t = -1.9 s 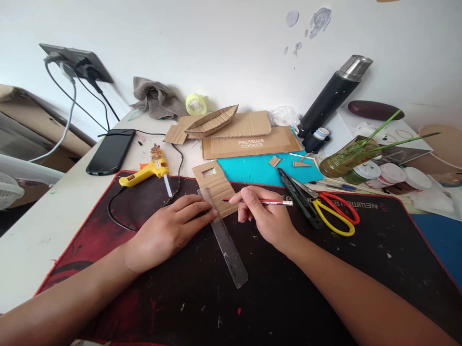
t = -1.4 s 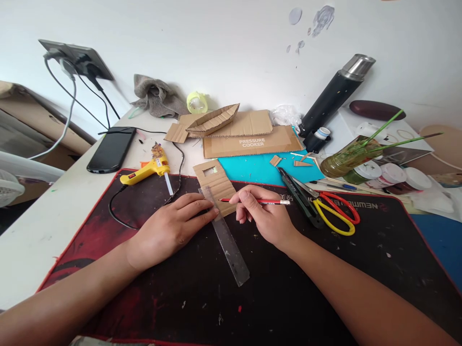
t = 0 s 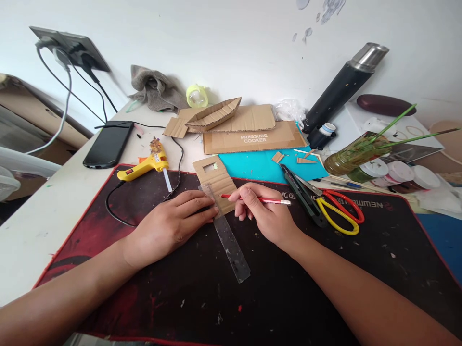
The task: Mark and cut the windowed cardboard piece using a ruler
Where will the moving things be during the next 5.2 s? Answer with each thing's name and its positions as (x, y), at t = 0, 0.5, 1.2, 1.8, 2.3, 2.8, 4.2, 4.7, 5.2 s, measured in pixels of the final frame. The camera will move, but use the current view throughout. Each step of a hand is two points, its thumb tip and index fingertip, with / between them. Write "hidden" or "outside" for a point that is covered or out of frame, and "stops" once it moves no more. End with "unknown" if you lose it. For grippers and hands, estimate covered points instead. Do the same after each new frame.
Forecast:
clear plastic ruler: (226, 235) (226, 235) (226, 235) (226, 235) (226, 235) (226, 235) (241, 223) stops
red pencil: (257, 199) (257, 200) (254, 200) (252, 201) (253, 201) (257, 202) (270, 185) stops
left hand: (204, 220)/(221, 212) (205, 219)/(224, 211) (205, 218)/(220, 211) (204, 218)/(220, 211) (205, 218)/(222, 211) (205, 218)/(221, 211) (224, 229)/(235, 203) stops
right hand: (240, 186)/(230, 203) (239, 187)/(230, 204) (236, 188)/(226, 203) (234, 190)/(225, 204) (234, 189)/(225, 205) (238, 188)/(232, 210) (259, 168)/(244, 185) (257, 169)/(243, 186) (255, 169)/(241, 186)

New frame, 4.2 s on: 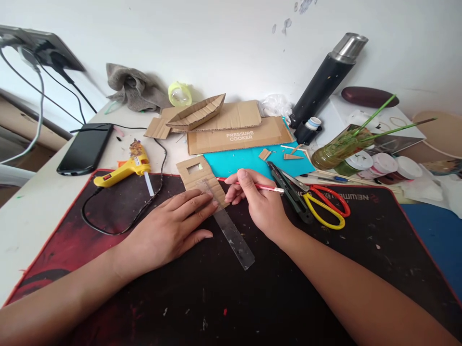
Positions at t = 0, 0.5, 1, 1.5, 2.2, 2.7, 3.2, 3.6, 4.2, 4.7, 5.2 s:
clear plastic ruler: (226, 225) (225, 227) (225, 227) (225, 227) (225, 227) (225, 227) (225, 227) (225, 227) (224, 226) (224, 229) (197, 239)
left hand: (209, 231)/(220, 204) (208, 231)/(220, 205) (208, 231)/(219, 205) (209, 230)/(218, 205) (209, 230)/(218, 205) (209, 230)/(218, 204) (208, 230)/(219, 204) (209, 230)/(222, 203) (208, 228)/(220, 204) (206, 226)/(217, 208) (183, 198)/(184, 201)
right hand: (238, 168)/(227, 185) (236, 169)/(226, 187) (234, 169)/(224, 187) (233, 170)/(223, 187) (233, 172)/(226, 194) (232, 173)/(224, 194) (230, 175)/(223, 194) (230, 175)/(224, 196) (233, 175)/(229, 201) (235, 174)/(230, 201) (233, 176)/(229, 180)

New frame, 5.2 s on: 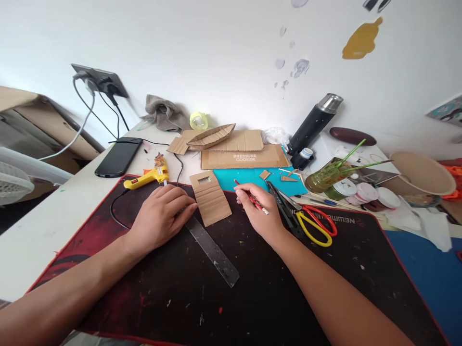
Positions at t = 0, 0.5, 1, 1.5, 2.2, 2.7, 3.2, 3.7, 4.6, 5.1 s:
cardboard piece with window cutout: (211, 198) (211, 198) (214, 169) (226, 179) (227, 181) (222, 176) (222, 177) (222, 177) (220, 182) (218, 179)
clear plastic ruler: (204, 239) (205, 257) stops
red pencil: (251, 198) (237, 204) (248, 196) (252, 200) (256, 201) (258, 200) (257, 200) (257, 200) (254, 201) (260, 187)
left hand: (196, 204)/(195, 207) (200, 201)/(199, 192) (209, 171)/(199, 146) (219, 182)/(214, 171) (222, 183)/(216, 180) (218, 179)/(211, 177) (218, 179)/(215, 179) (219, 179)/(216, 177) (219, 178)/(215, 179) (218, 177)/(212, 175)
right hand: (238, 190)/(234, 192) (226, 204)/(222, 198) (239, 191)/(234, 189) (237, 192)/(237, 200) (237, 191)/(237, 199) (238, 189)/(238, 202) (238, 190)/(243, 207) (239, 189)/(238, 202) (237, 192)/(235, 202) (257, 184)/(252, 174)

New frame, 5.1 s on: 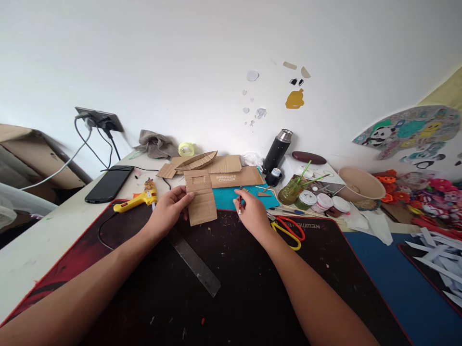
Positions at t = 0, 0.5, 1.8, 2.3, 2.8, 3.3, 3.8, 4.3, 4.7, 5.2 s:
cardboard piece with window cutout: (201, 197) (201, 197) (198, 197) (204, 200) (205, 197) (208, 190) (209, 187) (209, 227) (196, 226) (208, 217)
red pencil: (240, 203) (228, 206) (235, 194) stops
dark green utility knife: (259, 219) (259, 219) (259, 219) (259, 219) (259, 219) (259, 219) (259, 215) (258, 211) (259, 214) (242, 215)
left hand: (200, 194)/(196, 195) (198, 193)/(196, 194) (197, 192)/(192, 194) (199, 198)/(194, 197) (198, 194)/(192, 190) (202, 188)/(195, 185) (203, 183)/(198, 185) (203, 221)/(194, 227) (193, 216)/(185, 222) (204, 208)/(202, 200)
right hand: (236, 200)/(232, 192) (230, 201)/(226, 199) (211, 222)/(213, 225) (218, 210)/(223, 210) (218, 206)/(224, 208) (219, 200)/(224, 203) (240, 196)/(245, 198) (259, 218)/(265, 218) (258, 219)/(267, 228) (237, 222)/(241, 223)

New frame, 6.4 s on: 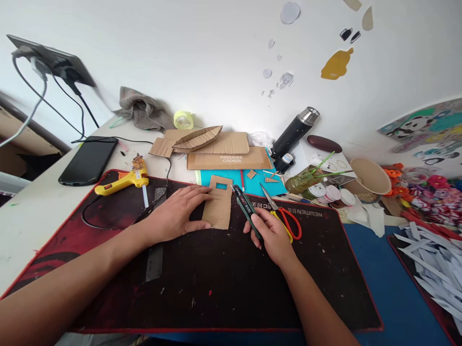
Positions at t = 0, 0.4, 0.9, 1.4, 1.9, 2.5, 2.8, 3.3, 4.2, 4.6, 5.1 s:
dark green utility knife: (248, 213) (246, 213) (247, 215) (252, 205) (247, 210) (244, 217) (238, 217) stops
right hand: (250, 212)/(244, 213) (249, 211)/(242, 214) (254, 221)/(246, 221) (255, 209)/(250, 216) (251, 214)/(245, 209) (247, 223)/(240, 214) (242, 222)/(234, 213) (241, 220)/(233, 211) (241, 220)/(233, 210) (241, 220)/(235, 210) (240, 219)/(238, 212)

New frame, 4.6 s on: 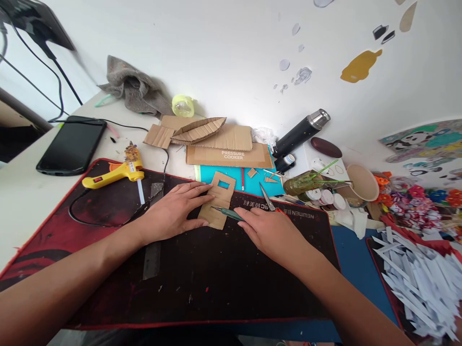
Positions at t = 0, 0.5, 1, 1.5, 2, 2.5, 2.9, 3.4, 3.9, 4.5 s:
cardboard piece with window cutout: (217, 201) (217, 201) (217, 201) (217, 201) (217, 201) (217, 201) (217, 201) (211, 210) stops
clear plastic ruler: (154, 237) (154, 237) (154, 237) (154, 237) (154, 237) (154, 237) (158, 224) (157, 230) (184, 235) (197, 230)
dark green utility knife: (238, 217) (238, 216) (236, 213) (236, 214) (238, 213) (240, 213) (230, 200) (223, 208) (222, 211) (240, 214)
left hand: (208, 222)/(216, 198) (209, 222)/(215, 198) (209, 225)/(214, 198) (210, 222)/(214, 198) (210, 222)/(214, 197) (187, 192)/(190, 184) (161, 231)/(171, 229) (166, 238)/(166, 239) (201, 232)/(201, 242) (195, 251)/(207, 241)
right hand: (241, 222)/(234, 210) (240, 221)/(238, 212) (238, 218)/(236, 214) (243, 220)/(237, 211) (243, 217)/(242, 213) (245, 220)/(236, 212) (232, 209)/(225, 197) (226, 215)/(218, 209) (225, 215)/(217, 207) (244, 220)/(236, 210)

